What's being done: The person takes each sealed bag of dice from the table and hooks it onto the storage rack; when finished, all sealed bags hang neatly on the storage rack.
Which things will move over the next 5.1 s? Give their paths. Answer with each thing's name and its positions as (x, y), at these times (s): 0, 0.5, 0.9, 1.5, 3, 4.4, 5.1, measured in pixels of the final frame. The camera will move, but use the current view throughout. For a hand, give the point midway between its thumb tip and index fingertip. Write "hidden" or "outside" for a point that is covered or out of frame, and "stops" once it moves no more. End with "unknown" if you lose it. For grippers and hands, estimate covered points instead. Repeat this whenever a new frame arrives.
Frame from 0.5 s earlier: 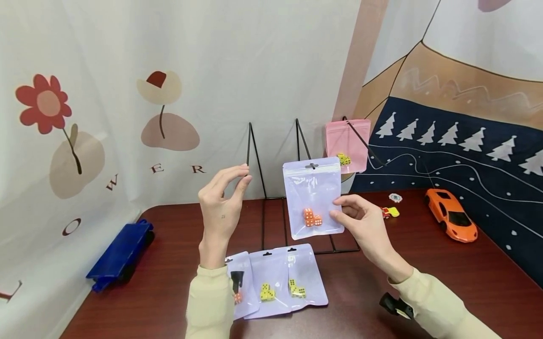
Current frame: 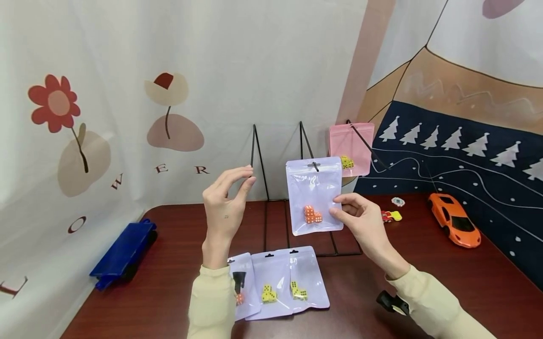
lavender bag with orange dice: (315, 196) (313, 191) (312, 187) (311, 182) (307, 167) (301, 155) (301, 152)
right hand: (326, 205) (323, 200) (322, 197) (320, 192) (316, 177) (312, 166) (313, 162)

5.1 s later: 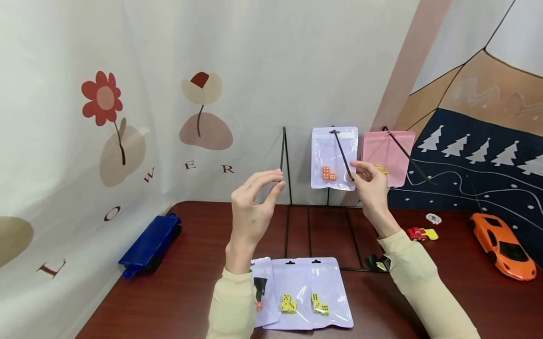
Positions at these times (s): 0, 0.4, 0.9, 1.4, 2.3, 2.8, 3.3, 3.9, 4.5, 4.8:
right hand: (344, 168) (345, 167) (347, 168) (347, 173) (338, 209) (337, 219) (337, 235) (338, 257) (339, 269) (339, 275)

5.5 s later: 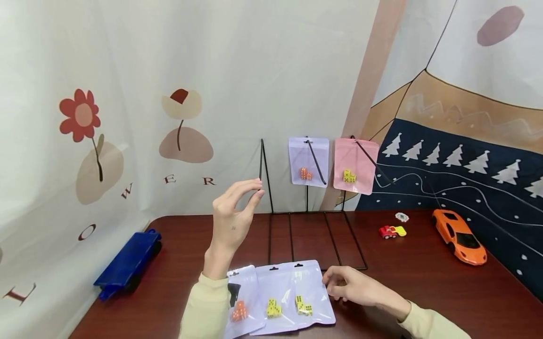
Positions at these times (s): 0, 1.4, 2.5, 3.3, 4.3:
lavender bag with yellow dice: (310, 293) (322, 287) (320, 277) (318, 261) (321, 246)
right hand: (319, 289) (327, 288) (329, 280) (326, 268) (333, 256)

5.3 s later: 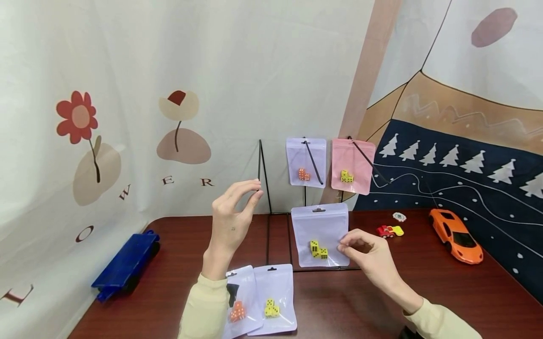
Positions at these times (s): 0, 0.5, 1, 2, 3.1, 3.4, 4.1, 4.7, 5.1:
lavender bag with yellow dice: (321, 235) (323, 228) (323, 221) (320, 216) (322, 211) (320, 209) (318, 206) (316, 203) (314, 200)
right hand: (333, 246) (334, 238) (334, 232) (331, 227) (332, 220) (331, 219) (329, 215) (326, 212) (324, 209)

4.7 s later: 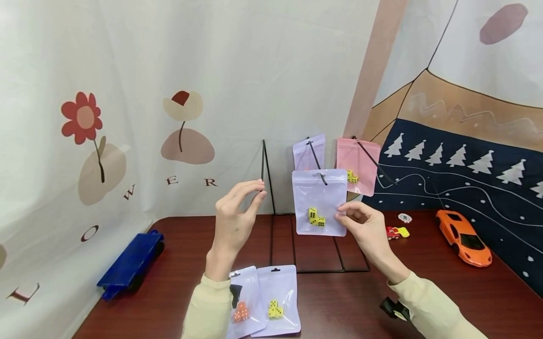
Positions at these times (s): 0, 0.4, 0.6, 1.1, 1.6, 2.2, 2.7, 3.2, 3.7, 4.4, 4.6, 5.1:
lavender bag with yellow dice: (320, 203) (318, 201) (318, 200) (318, 197) (317, 194) (318, 191) (318, 188) (316, 187) (317, 184) (315, 179) (314, 178) (314, 174)
right hand: (330, 213) (328, 210) (328, 210) (328, 206) (327, 204) (327, 201) (326, 198) (325, 195) (325, 193) (321, 188) (320, 186) (320, 183)

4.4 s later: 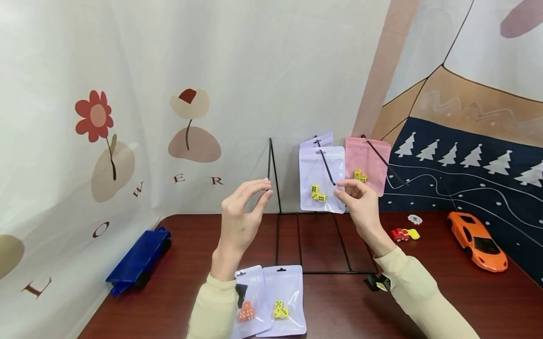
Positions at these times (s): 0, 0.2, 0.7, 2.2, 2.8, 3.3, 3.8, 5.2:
lavender bag with yellow dice: (322, 179) (322, 177) (322, 174) (319, 167) (318, 163) stops
right hand: (329, 187) (328, 186) (328, 183) (329, 175) (340, 171) (340, 173) (353, 185) (392, 183)

